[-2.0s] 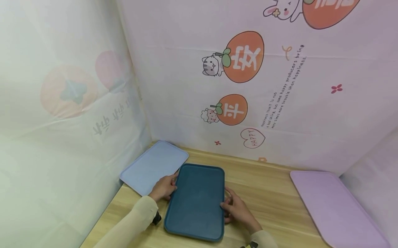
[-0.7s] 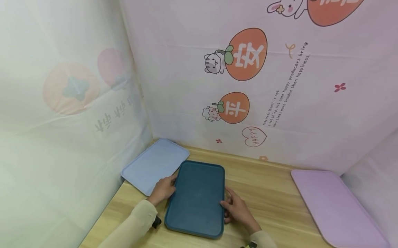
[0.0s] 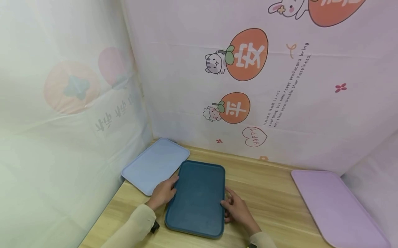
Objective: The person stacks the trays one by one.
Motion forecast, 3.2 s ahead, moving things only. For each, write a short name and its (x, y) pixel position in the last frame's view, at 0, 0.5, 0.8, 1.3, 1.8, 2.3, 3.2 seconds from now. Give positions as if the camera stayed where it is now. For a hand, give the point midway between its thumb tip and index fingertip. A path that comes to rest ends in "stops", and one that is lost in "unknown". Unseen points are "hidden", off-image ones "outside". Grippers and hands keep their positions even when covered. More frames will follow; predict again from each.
right hand: (227, 194) (227, 195) (240, 196) (272, 197) (283, 196) (298, 194) (320, 195)

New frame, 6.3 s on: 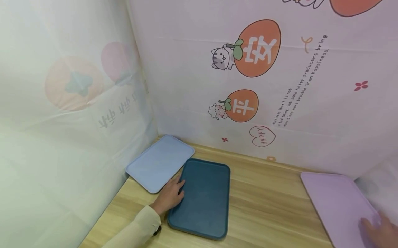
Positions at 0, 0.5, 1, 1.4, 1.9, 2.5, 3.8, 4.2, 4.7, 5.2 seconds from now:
lilac tray: hidden hidden (339, 211) (335, 211) (332, 211) (327, 212) (317, 212) (314, 212) (310, 211) (306, 211)
left hand: (188, 187) (188, 187) (188, 187) (188, 186) (189, 187) (195, 189) (230, 198) (244, 206) (260, 211) (269, 216)

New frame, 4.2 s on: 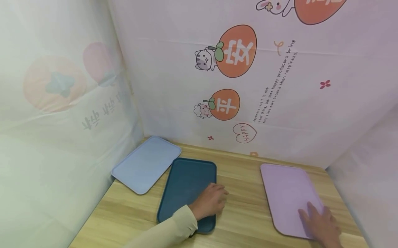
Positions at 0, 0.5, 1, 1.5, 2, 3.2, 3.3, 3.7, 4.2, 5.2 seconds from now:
lilac tray: (292, 200) (289, 200) (285, 200) (283, 200) (282, 200) (278, 201) (278, 201) (277, 201) (275, 199) (263, 192)
left hand: (229, 199) (245, 203) (252, 206) (256, 209) (258, 210) (264, 212) (265, 212) (261, 208) (255, 197) (240, 189)
right hand: (310, 206) (306, 206) (304, 206) (302, 206) (299, 206) (297, 210) (297, 210) (295, 212) (294, 207) (296, 200)

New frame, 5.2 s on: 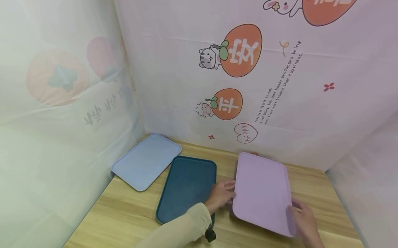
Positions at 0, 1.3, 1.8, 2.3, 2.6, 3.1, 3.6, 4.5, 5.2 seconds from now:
lilac tray: (263, 193) (245, 188) (236, 188) (229, 189) (224, 190) (217, 192) (211, 192) (199, 192) (191, 191)
left hand: (240, 189) (221, 175) (213, 176) (207, 176) (203, 177) (196, 177) (191, 178) (180, 179) (174, 179)
right hand: (295, 201) (277, 196) (268, 195) (262, 192) (259, 193) (252, 189) (246, 185) (231, 185) (222, 185)

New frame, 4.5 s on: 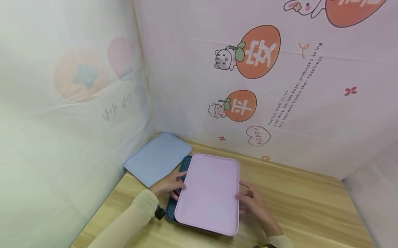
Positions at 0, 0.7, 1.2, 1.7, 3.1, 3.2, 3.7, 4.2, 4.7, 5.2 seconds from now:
lilac tray: (209, 193) (201, 191) (198, 192) stops
left hand: (191, 179) (184, 179) (181, 178) (181, 178) (181, 178) (182, 178) (181, 179) (181, 181) (178, 177) (168, 173)
right hand: (242, 188) (233, 187) (230, 189) (229, 189) (228, 189) (228, 189) (229, 189) (228, 189) (228, 188) (220, 184)

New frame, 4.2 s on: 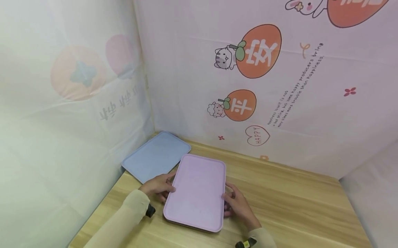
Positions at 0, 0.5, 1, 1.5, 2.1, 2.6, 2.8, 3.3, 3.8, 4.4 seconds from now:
left hand: (179, 181) (177, 177) (167, 173) (160, 170) (150, 169) (144, 169) (142, 170) (137, 173) (133, 173) (130, 169)
right hand: (227, 189) (227, 187) (219, 183) (208, 180) (199, 180) (191, 180) (185, 181) (178, 184) (174, 183) (170, 180)

